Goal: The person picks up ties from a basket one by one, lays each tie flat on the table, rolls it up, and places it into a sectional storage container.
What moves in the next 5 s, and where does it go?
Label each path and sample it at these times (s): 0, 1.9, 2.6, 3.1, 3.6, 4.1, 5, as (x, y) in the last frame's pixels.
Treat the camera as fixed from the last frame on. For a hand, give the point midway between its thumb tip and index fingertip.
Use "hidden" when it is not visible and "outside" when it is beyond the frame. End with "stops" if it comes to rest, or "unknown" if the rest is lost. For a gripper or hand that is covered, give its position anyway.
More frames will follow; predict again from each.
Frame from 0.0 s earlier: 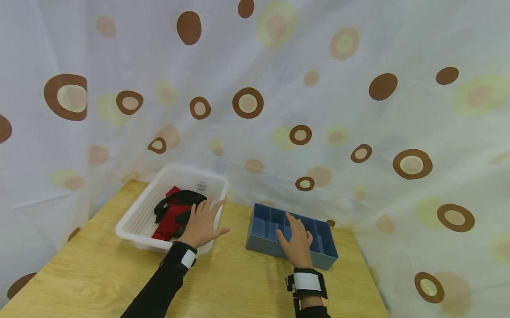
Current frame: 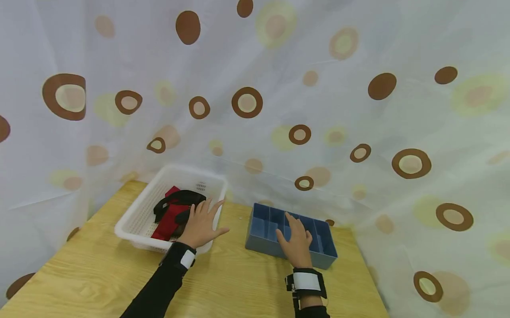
black necktie: (182, 199) hidden (255, 206) (287, 210) (293, 224) (282, 289) (274, 287)

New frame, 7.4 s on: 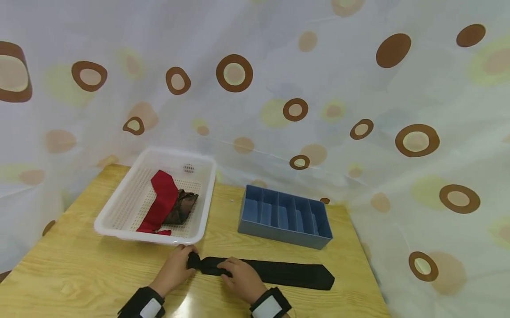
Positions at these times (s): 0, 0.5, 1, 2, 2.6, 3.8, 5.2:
black necktie: (263, 271) (267, 272) (270, 273) (272, 273) (270, 271) (275, 271) (264, 262)
left hand: (205, 259) (218, 254) (217, 261) (235, 262) (233, 260) unknown
right hand: (227, 267) (217, 258) (223, 266) (238, 262) (238, 263) (246, 265) (247, 272)

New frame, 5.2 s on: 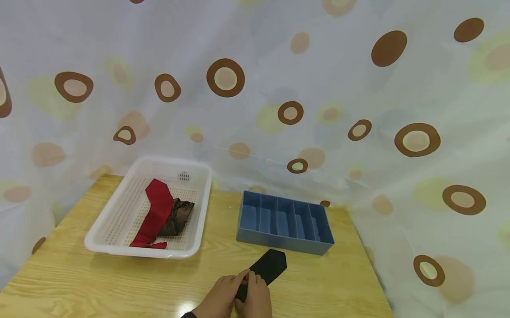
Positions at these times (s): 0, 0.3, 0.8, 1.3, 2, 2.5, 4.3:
black necktie: (263, 271) (256, 272) (250, 275) (251, 273) (251, 267) (253, 266) (258, 278)
left hand: (250, 280) (254, 288) (258, 284) (256, 276) (256, 269) (259, 253) (257, 280)
right hand: (246, 283) (250, 290) (259, 279) (256, 286) (260, 268) (266, 254) (267, 266)

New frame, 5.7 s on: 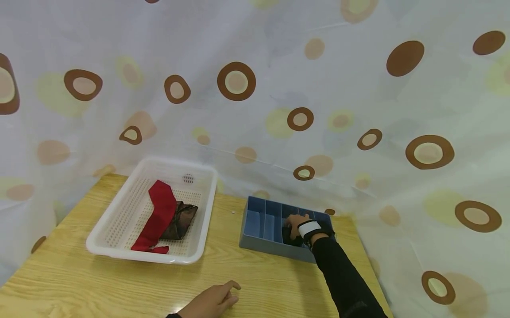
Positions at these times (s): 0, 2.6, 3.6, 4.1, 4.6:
red necktie: (160, 216) (277, 246) (311, 253) (282, 294) (269, 297)
left hand: (247, 291) (287, 233) (233, 237) (224, 275) (208, 291)
right hand: (293, 229) (278, 242) (404, 255) (359, 289) unknown

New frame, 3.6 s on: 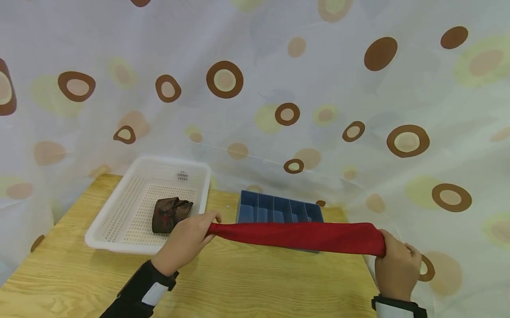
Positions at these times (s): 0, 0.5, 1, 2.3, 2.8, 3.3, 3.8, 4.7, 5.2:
red necktie: (296, 236) (274, 278) (262, 283) (260, 279) (258, 277) (259, 277) (270, 278) (269, 278) (274, 278)
left hand: (226, 227) (219, 264) (204, 280) (203, 270) (203, 271) (204, 269) (215, 270) (220, 268) (231, 268)
right hand: (384, 237) (347, 272) unknown

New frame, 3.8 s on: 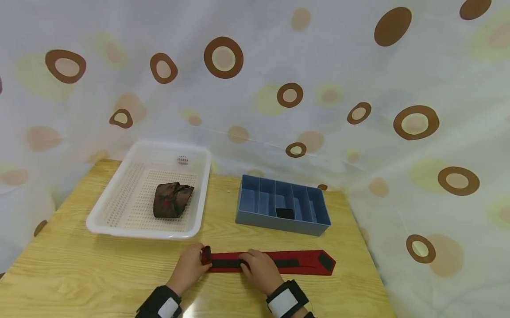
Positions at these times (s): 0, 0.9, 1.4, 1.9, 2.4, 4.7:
left hand: (217, 255) (221, 253) (232, 253) (237, 250) (227, 246) (255, 260)
right hand: (244, 258) (228, 264) (236, 256) (242, 259) (240, 258) unknown

